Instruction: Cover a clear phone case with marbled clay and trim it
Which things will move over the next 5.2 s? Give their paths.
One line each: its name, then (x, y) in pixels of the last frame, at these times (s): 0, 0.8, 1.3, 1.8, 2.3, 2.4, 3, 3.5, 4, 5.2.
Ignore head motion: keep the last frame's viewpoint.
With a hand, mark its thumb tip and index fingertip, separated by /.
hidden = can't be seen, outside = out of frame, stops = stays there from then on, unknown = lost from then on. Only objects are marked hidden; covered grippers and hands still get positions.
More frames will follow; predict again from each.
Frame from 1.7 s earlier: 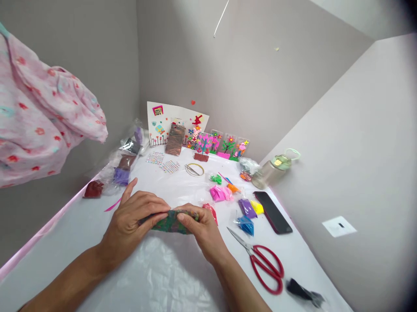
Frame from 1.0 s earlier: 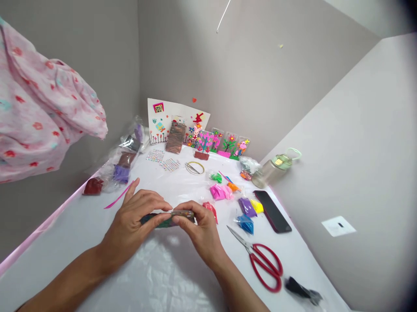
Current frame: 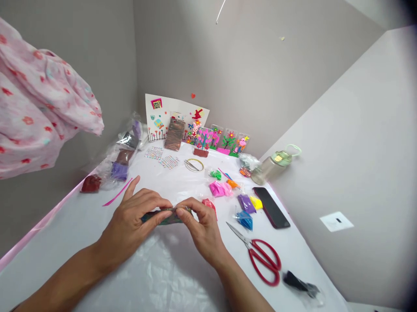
phone case covered in green marbled clay: (166, 217) (167, 222) (167, 223) (166, 223) (157, 242) (156, 244) (152, 253) (150, 258) (156, 272) (169, 249)
left hand: (171, 212)/(171, 211) (171, 211)/(170, 211) (171, 210)/(170, 212) (169, 208)/(170, 205) (169, 212)/(179, 202) (170, 213)/(179, 203) (170, 213)/(169, 216) (171, 214)/(165, 221) (168, 218)/(173, 223) (166, 207)/(167, 205)
right hand: (176, 209)/(173, 216) (183, 206)/(179, 210) (182, 206)/(180, 213) (181, 208)/(177, 209) (177, 207)/(175, 218) (177, 209)/(175, 218) (168, 219)/(164, 226) (166, 220)/(165, 227) (167, 229)/(166, 235) (176, 218)/(178, 209)

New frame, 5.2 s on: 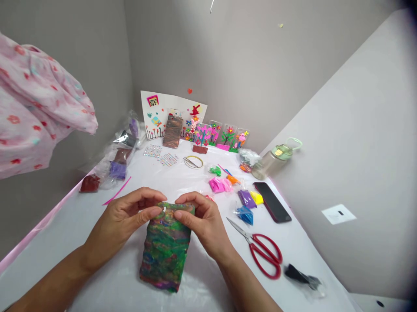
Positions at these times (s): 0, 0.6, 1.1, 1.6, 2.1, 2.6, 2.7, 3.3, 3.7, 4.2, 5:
phone case covered in green marbled clay: (167, 246) (170, 248) (169, 244) (167, 235) (166, 238) (163, 235) (165, 235) (173, 236) (177, 245) (189, 260) (182, 246)
left hand: (163, 205)/(165, 202) (163, 209)/(168, 209) (161, 208)/(164, 201) (165, 210)/(167, 205) (165, 212)/(171, 209) (163, 205)/(165, 205) (163, 204)/(166, 203) (164, 208)/(164, 204) (165, 210)/(169, 204) (171, 229)/(175, 232) (167, 219)/(169, 223)
right hand: (173, 214)/(176, 206) (172, 216)/(175, 210) (172, 216)/(175, 209) (171, 215)/(174, 210) (172, 213)/(175, 217) (174, 211)/(178, 202) (176, 208)/(180, 202) (168, 215)/(166, 213) (169, 215)/(161, 215) (173, 232)/(164, 235) (175, 232)/(167, 231)

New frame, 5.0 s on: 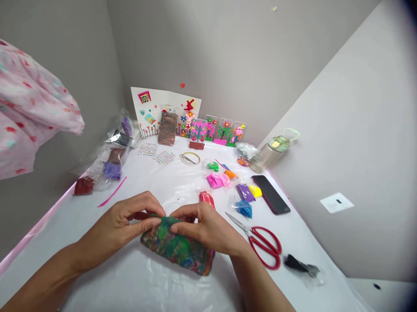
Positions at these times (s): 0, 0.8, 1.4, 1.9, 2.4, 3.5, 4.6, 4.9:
phone case covered in green marbled clay: (179, 244) (175, 245) (173, 235) (174, 241) (173, 242) (170, 241) (167, 228) (166, 230)
left hand: (162, 218)/(165, 221) (164, 221)/(170, 224) (166, 216)/(170, 217) (166, 221)/(170, 225) (168, 221)/(171, 227) (163, 218)/(172, 222) (164, 217)/(165, 217) (166, 218)/(164, 218)
right hand: (170, 231)/(163, 231) (168, 231)/(164, 230) (171, 226)/(166, 225) (172, 230)/(166, 229) (169, 230)/(164, 228) (173, 228)/(167, 226) (172, 223)/(169, 225) (169, 223)/(168, 223)

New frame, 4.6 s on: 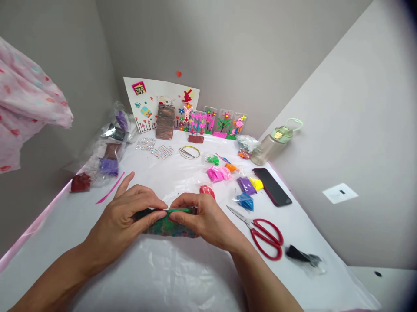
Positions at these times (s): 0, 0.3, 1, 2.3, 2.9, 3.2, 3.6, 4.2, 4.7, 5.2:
phone case covered in green marbled clay: (167, 223) (165, 225) (164, 219) (159, 212) (158, 212) (155, 217) (156, 222) (156, 223) (155, 224) (156, 220)
left hand: (164, 212)/(165, 212) (165, 214)/(163, 213) (163, 211)/(165, 211) (163, 210)/(163, 210) (163, 209)/(164, 202) (160, 208)/(165, 202) (155, 206)/(166, 207) (155, 208)/(167, 208) (160, 208)/(170, 197) (157, 207)/(165, 203)
right hand: (171, 218)/(169, 220) (168, 218)/(167, 218) (170, 213)/(168, 216) (167, 212)/(166, 208) (167, 210)/(166, 208) (167, 209)/(164, 213) (164, 211)/(162, 217) (164, 211)/(163, 217) (164, 210)/(162, 216) (169, 203)/(165, 213)

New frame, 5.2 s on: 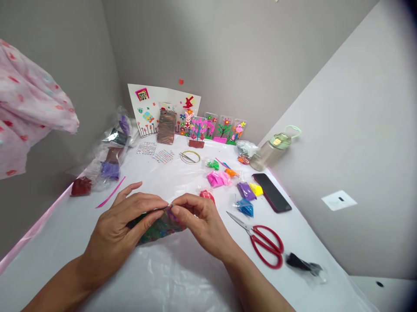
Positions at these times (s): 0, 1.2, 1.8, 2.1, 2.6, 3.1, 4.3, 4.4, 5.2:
phone case covered in green marbled clay: (157, 224) (147, 254) (150, 239) (153, 239) (147, 218) (159, 203) (161, 238) (160, 238) (173, 249)
left hand: (159, 211)/(167, 207) (162, 212)/(161, 213) (163, 215)/(161, 212) (166, 214)/(163, 215) (147, 191)/(145, 190) (145, 202)/(148, 197) (151, 216)/(157, 213) (150, 218)/(159, 217) (155, 223)/(166, 219)
right hand: (170, 208)/(166, 218) (164, 221)/(157, 224) (167, 213)/(165, 216) (170, 207)/(167, 216) (177, 196)/(167, 202) (175, 205)/(168, 206) (161, 221)/(158, 222) (161, 223)/(158, 225) (162, 223)/(163, 228)

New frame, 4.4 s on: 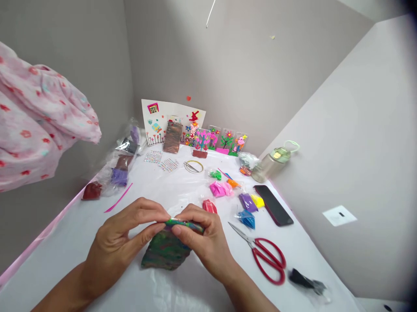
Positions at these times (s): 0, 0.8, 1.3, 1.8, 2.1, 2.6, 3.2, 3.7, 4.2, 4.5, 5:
phone case covered in green marbled clay: (169, 244) (181, 254) (176, 240) (173, 240) (173, 238) (171, 242) (170, 251) (172, 254) (170, 237) (169, 246) (168, 243)
left hand: (159, 224)/(169, 223) (164, 229)/(175, 226) (157, 219)/(167, 219) (157, 225)/(169, 224) (157, 226)/(169, 227) (157, 230)/(169, 233) (159, 231)/(175, 230) (160, 236)/(176, 228) (163, 223)/(166, 210) (169, 225)/(171, 210) (168, 228)/(169, 214)
right hand: (170, 229)/(167, 231) (171, 229)/(171, 235) (173, 225)/(175, 229) (168, 232)/(166, 236) (166, 235)/(166, 239) (165, 237)/(166, 242) (165, 237)/(166, 241) (165, 239)/(165, 244) (179, 225)/(180, 216) (176, 229)/(172, 222) (176, 227)/(171, 228)

